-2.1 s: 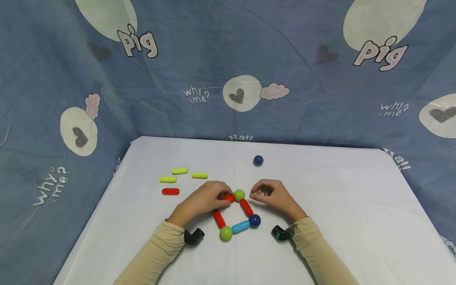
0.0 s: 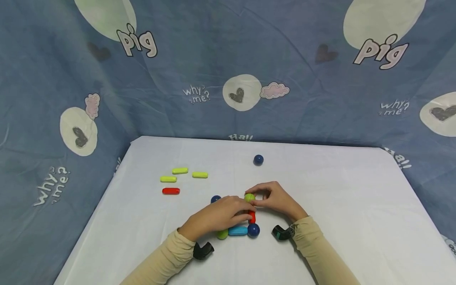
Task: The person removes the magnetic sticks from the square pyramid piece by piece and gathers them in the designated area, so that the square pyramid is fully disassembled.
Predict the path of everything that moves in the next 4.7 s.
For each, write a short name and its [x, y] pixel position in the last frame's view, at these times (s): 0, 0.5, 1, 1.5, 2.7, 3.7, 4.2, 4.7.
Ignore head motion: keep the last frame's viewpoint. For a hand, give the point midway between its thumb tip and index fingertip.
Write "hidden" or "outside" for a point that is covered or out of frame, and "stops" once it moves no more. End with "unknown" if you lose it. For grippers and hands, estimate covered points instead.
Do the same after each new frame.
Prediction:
green magnetic ball: [249, 198] [249, 196] [252, 191] [270, 169] [268, 167] stops
red magnetic stick: hidden hidden hidden hidden hidden [234, 199] [227, 193] [227, 196]
dark blue magnetic ball: [216, 199] [216, 199] [216, 199] [216, 199] [216, 199] [230, 198] [238, 198] [240, 200]
red magnetic stick: hidden hidden hidden hidden hidden [223, 218] [233, 211] [235, 212]
green magnetic ball: [222, 234] [222, 234] [222, 234] [222, 234] [222, 234] [223, 231] [229, 227] [229, 228]
dark blue magnetic ball: [253, 230] [253, 230] [253, 230] [253, 230] [253, 230] [254, 235] [258, 245] [254, 249]
red magnetic stick: [252, 216] [253, 216] [252, 216] [252, 216] [252, 216] [254, 218] [264, 229] [263, 234]
left hand: [247, 214] [246, 217] [246, 217] [246, 217] [243, 213] [225, 200] stops
right hand: [241, 198] [242, 195] [244, 189] [263, 167] [262, 166] [262, 166] [269, 161] [239, 189]

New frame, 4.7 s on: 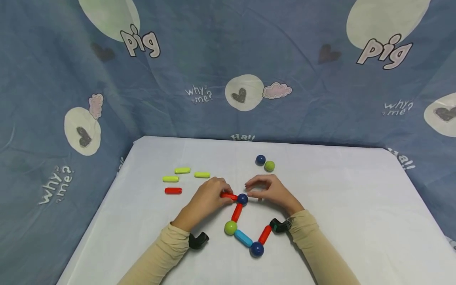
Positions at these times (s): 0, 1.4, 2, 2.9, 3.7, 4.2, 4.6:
red magnetic stick: [229, 196] [219, 194] [206, 183] stops
left hand: [226, 198] [215, 197] [202, 183] [227, 201] [231, 214] stops
right hand: [241, 189] [235, 199] [235, 199] [235, 199] [235, 198] [235, 197] [237, 194]

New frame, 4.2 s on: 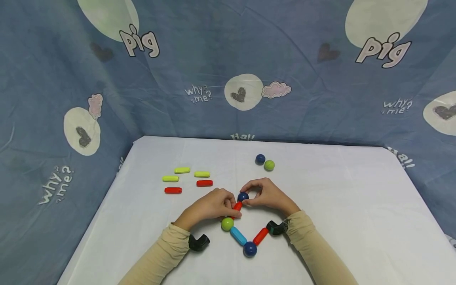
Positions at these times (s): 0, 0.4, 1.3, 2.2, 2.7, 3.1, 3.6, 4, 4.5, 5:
dark blue magnetic ball: [243, 197] [245, 192] [284, 162] [280, 167] stops
red magnetic stick: [237, 208] [236, 211] [236, 211] [236, 211] [236, 211] [235, 196] [232, 197] [231, 201] [232, 203] [226, 205]
green magnetic ball: [227, 224] [224, 226] [224, 226] [224, 226] [224, 226] [233, 209] [245, 202] stops
light blue magnetic stick: [238, 236] [236, 237] [235, 237] [235, 237] [235, 237] [236, 220] [242, 216] stops
dark blue magnetic ball: [249, 249] [248, 249] [247, 250] [247, 250] [247, 250] [239, 236] [240, 232] stops
left hand: [230, 213] [230, 214] [229, 215] [229, 215] [229, 214] [231, 200] [226, 200] [224, 203] [226, 205] [219, 207]
right hand: [235, 197] [237, 193] [276, 161] [271, 165] [271, 164] [274, 162] [250, 182] [237, 200] stops

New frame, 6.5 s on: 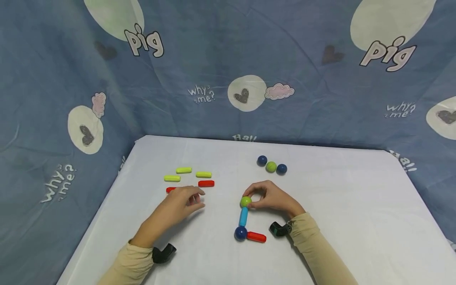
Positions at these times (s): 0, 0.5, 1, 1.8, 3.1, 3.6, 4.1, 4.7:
green magnetic ball: [245, 202] [245, 203] [246, 202] [260, 180] [292, 166] stops
left hand: [198, 202] [236, 216] [239, 214] [237, 215] [237, 215] [237, 215] [237, 214] [237, 207]
right hand: [239, 201] [239, 201] [239, 201] [255, 179] [285, 164] [283, 164] [285, 164] [290, 160]

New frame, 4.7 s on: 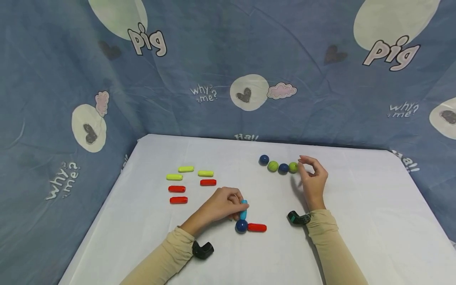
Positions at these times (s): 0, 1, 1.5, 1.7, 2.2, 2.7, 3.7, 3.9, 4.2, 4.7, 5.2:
light blue magnetic stick: [244, 210] [235, 199] [220, 192] stops
dark blue magnetic ball: [242, 226] [247, 195] [250, 192] [249, 192] [251, 193] [251, 197] [254, 187] [254, 187] [254, 188] [257, 175] [256, 170]
red magnetic stick: [256, 227] [246, 182] [248, 180] [246, 180] [242, 184] [239, 197] [226, 204] stops
left hand: [239, 206] [228, 199] [214, 193] [214, 193] [229, 189] [234, 198] [221, 204] [221, 204] [222, 205] [237, 243] [238, 246]
right hand: [292, 159] [239, 195] [242, 193] [242, 193] [244, 192] [242, 197] [244, 187] [244, 187] [244, 186] [248, 175] [247, 170]

